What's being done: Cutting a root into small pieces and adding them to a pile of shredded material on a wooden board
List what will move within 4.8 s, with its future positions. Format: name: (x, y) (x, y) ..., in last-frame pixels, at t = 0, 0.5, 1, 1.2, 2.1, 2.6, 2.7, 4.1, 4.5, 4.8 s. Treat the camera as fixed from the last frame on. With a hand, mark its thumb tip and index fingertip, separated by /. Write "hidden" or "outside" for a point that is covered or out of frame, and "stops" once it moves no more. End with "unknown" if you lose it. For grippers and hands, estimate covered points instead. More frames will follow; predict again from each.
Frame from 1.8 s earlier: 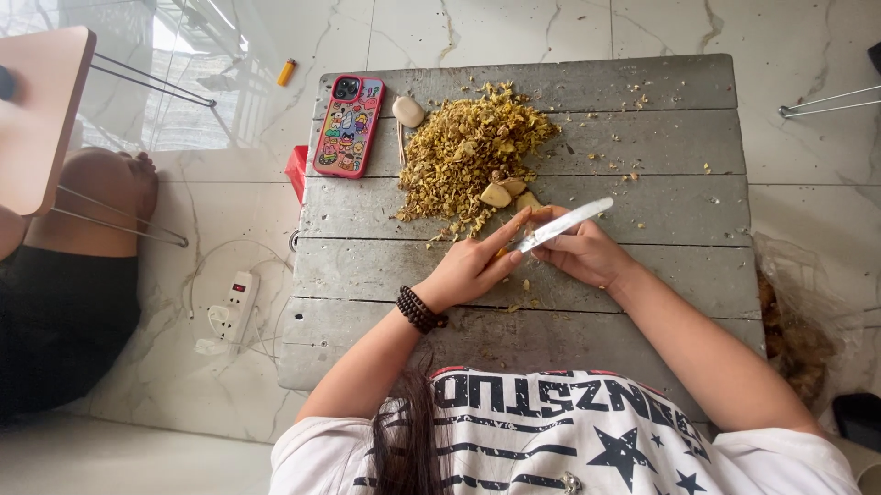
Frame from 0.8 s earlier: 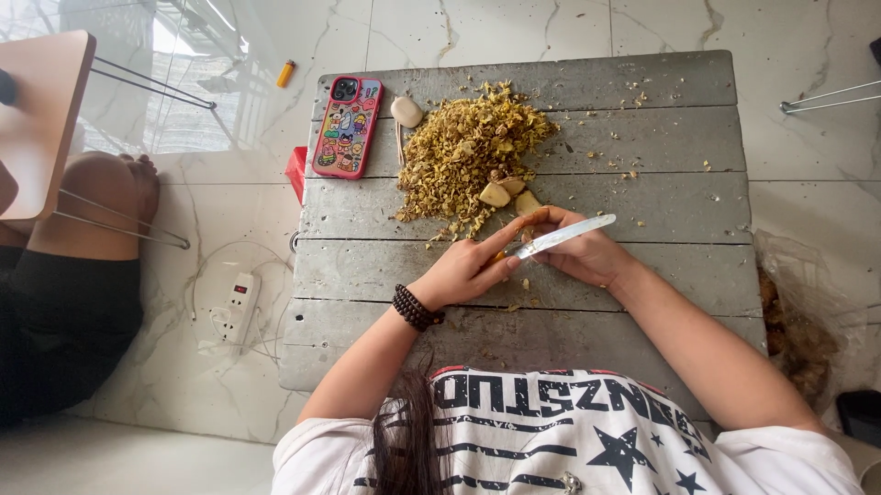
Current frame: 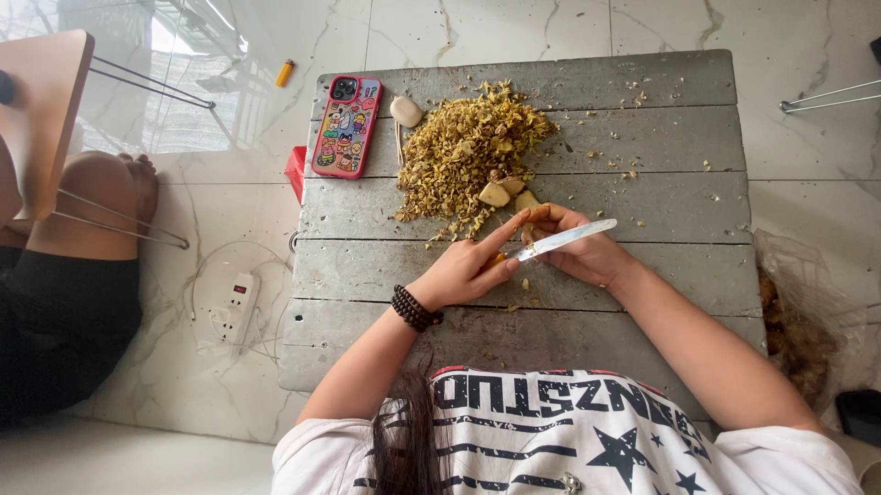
knife with orange handle: (530, 252) (530, 251) (532, 242) (527, 228) (530, 245) (529, 238) (519, 229) (538, 255) stops
left hand: (513, 266)/(523, 211) (512, 266)/(523, 214) (518, 262)/(522, 214) (509, 249)/(520, 213) (514, 261)/(524, 210) (512, 253)/(521, 205) (507, 245)/(514, 199) (519, 270)/(530, 215) (517, 268)/(534, 219) (518, 267)/(537, 223)
right hand: (537, 238)/(531, 217) (537, 237)/(531, 215) (537, 239)/(533, 215) (538, 239)/(533, 221) (539, 238)/(533, 214) (542, 237)/(534, 211) (546, 232)/(535, 214) (539, 218)/(537, 234) (543, 225)/(536, 232) (541, 231)/(533, 234)

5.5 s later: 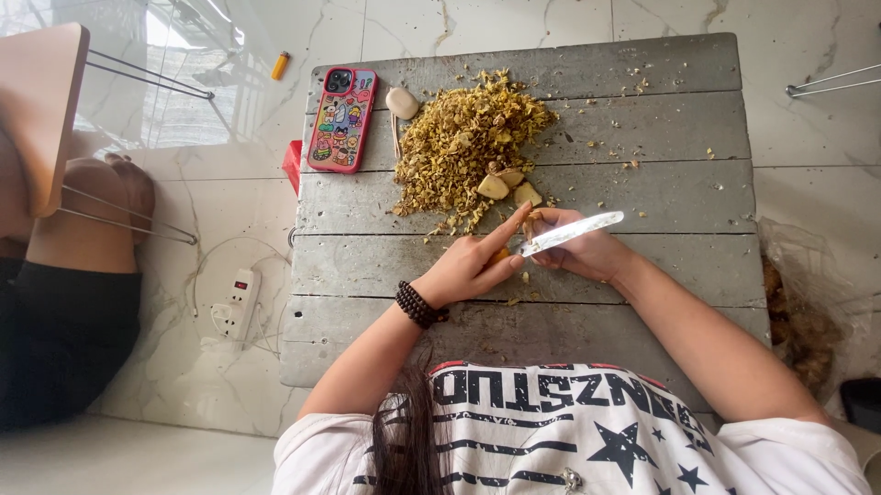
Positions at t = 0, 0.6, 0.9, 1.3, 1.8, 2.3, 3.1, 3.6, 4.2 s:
knife with orange handle: (533, 246) (530, 242) (531, 235) (530, 240) (534, 242) (533, 238) (517, 218) (520, 227) (525, 236)
left hand: (516, 262)/(525, 205) (516, 257)/(530, 209) (513, 253)/(526, 211) (515, 257)/(528, 210) (516, 259)/(531, 213) (516, 255)/(529, 212) (503, 235)/(514, 197) (508, 245)/(522, 205) (512, 252)/(521, 204)

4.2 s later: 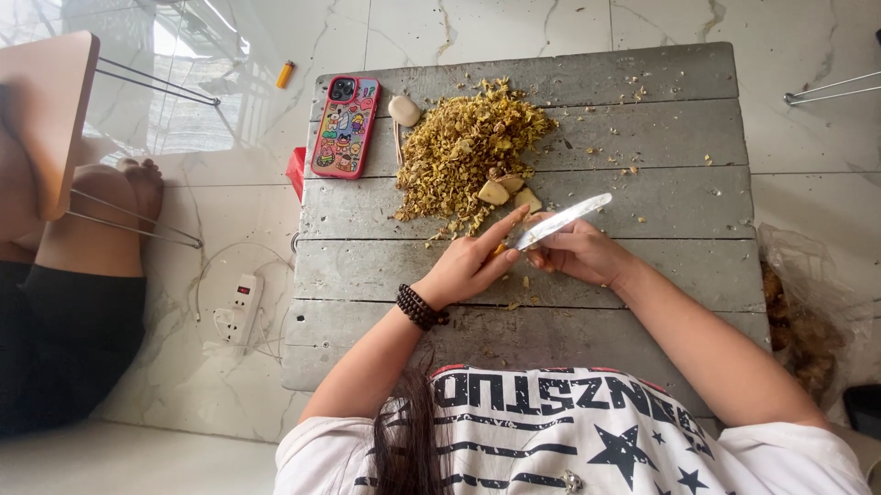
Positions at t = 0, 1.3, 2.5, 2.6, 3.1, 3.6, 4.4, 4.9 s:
knife with orange handle: (527, 239) (531, 228) (533, 232) (530, 229) (499, 259) (448, 270) (532, 241) (536, 247)
piece of ginger root: (531, 243) (531, 245) (530, 225) (529, 225) (588, 198) (563, 224) stops
left hand: (514, 255)/(523, 207) (519, 249)/(529, 213) (521, 250)/(529, 213) (524, 247)/(533, 209) (492, 280)/(494, 255) (434, 284)/(445, 243) (510, 278)/(531, 234) (506, 285)/(536, 242)
right hand: (540, 232)/(528, 231) (539, 236)/(526, 236) (539, 235)/(526, 232) (537, 233)/(524, 226) (588, 207)/(585, 196) (567, 228)/(566, 221) (566, 235)/(573, 215) (565, 235)/(571, 230)

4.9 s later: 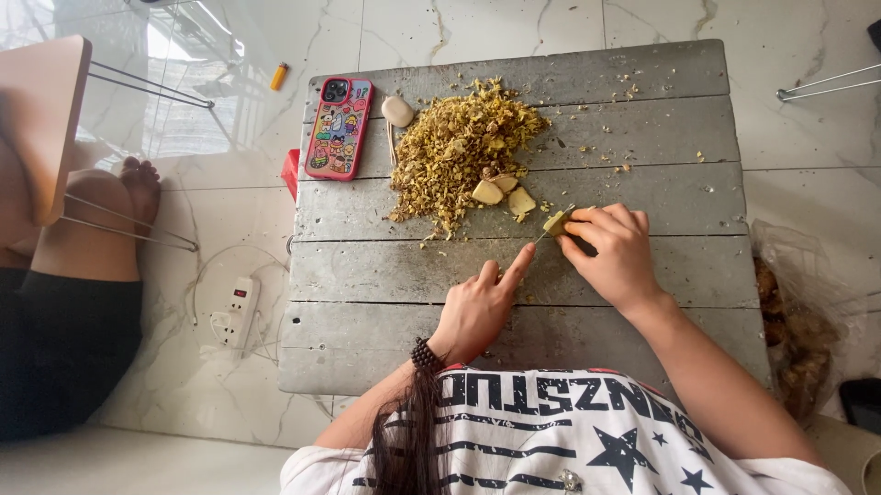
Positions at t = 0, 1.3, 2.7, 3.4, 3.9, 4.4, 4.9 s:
left hand: (500, 286)/(530, 242) (514, 274)/(542, 233) (501, 291)/(532, 244) (502, 291)/(534, 245) (508, 281)/(542, 237) stops

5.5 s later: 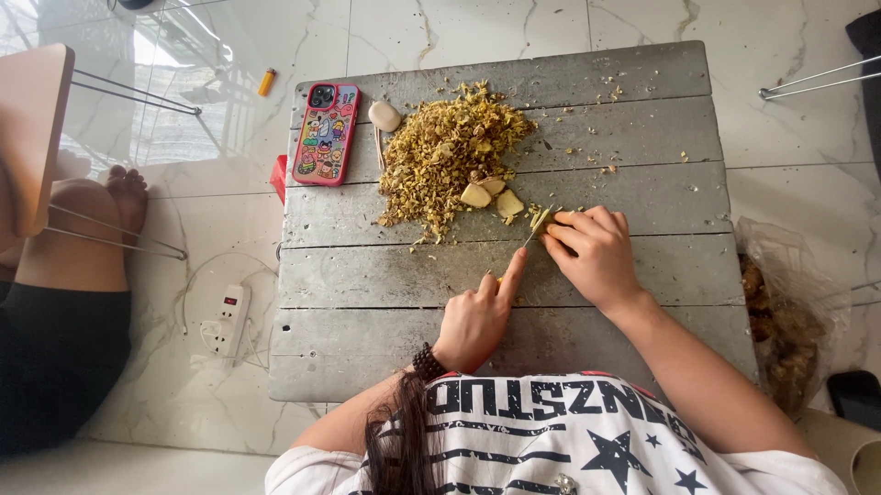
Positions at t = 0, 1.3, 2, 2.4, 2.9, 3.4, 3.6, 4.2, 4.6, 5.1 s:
knife with orange handle: (523, 247) (522, 246) (526, 246) (523, 242) (524, 245) (523, 250) (532, 241) (503, 268) (492, 273) (492, 273)
phone in red cartoon case: (326, 133) (326, 133) (326, 133) (326, 133) (326, 133) (326, 133) (326, 133) (326, 133) (328, 137) (290, 121)
left hand: (494, 292)/(524, 247) (494, 293)/(520, 245) (496, 291)/(524, 246) (499, 292)/(520, 245) (502, 294)/(522, 247) (494, 294)/(524, 250) (502, 284)/(531, 238) (500, 279)/(506, 227) (356, 141)/(319, 103) (276, 106)/(244, 58)
right hand: (543, 232)/(548, 230) (546, 232)/(546, 227) (546, 240)/(541, 221) (548, 238)/(556, 211) (544, 235)/(550, 228) (544, 233)/(550, 232) (546, 233)/(551, 229) (542, 235)/(545, 216) stops

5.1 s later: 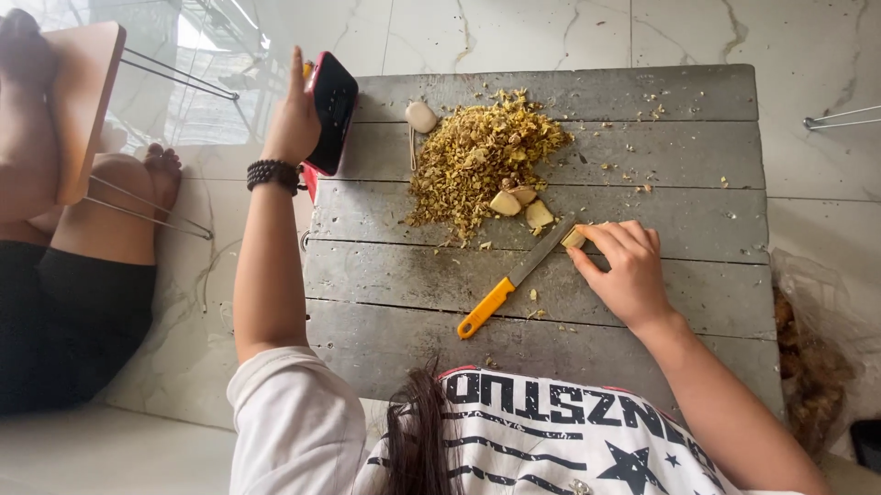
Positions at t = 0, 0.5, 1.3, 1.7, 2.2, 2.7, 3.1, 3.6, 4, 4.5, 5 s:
phone in red cartoon case: (329, 113) (337, 111) (347, 123) (345, 121) (356, 135) (353, 145) (355, 144) (358, 142) (350, 140) (314, 151) (357, 158)
left hand: (316, 97)/(292, 49) (319, 122)/(302, 98) (347, 128)/(279, 116) (341, 123)/(279, 112) (332, 114)/(335, 108) (328, 118)/(342, 124) (328, 117)/(343, 117) (315, 117)/(344, 117) (303, 118)/(332, 114) (298, 107)/(299, 125) (376, 127)/(355, 112)

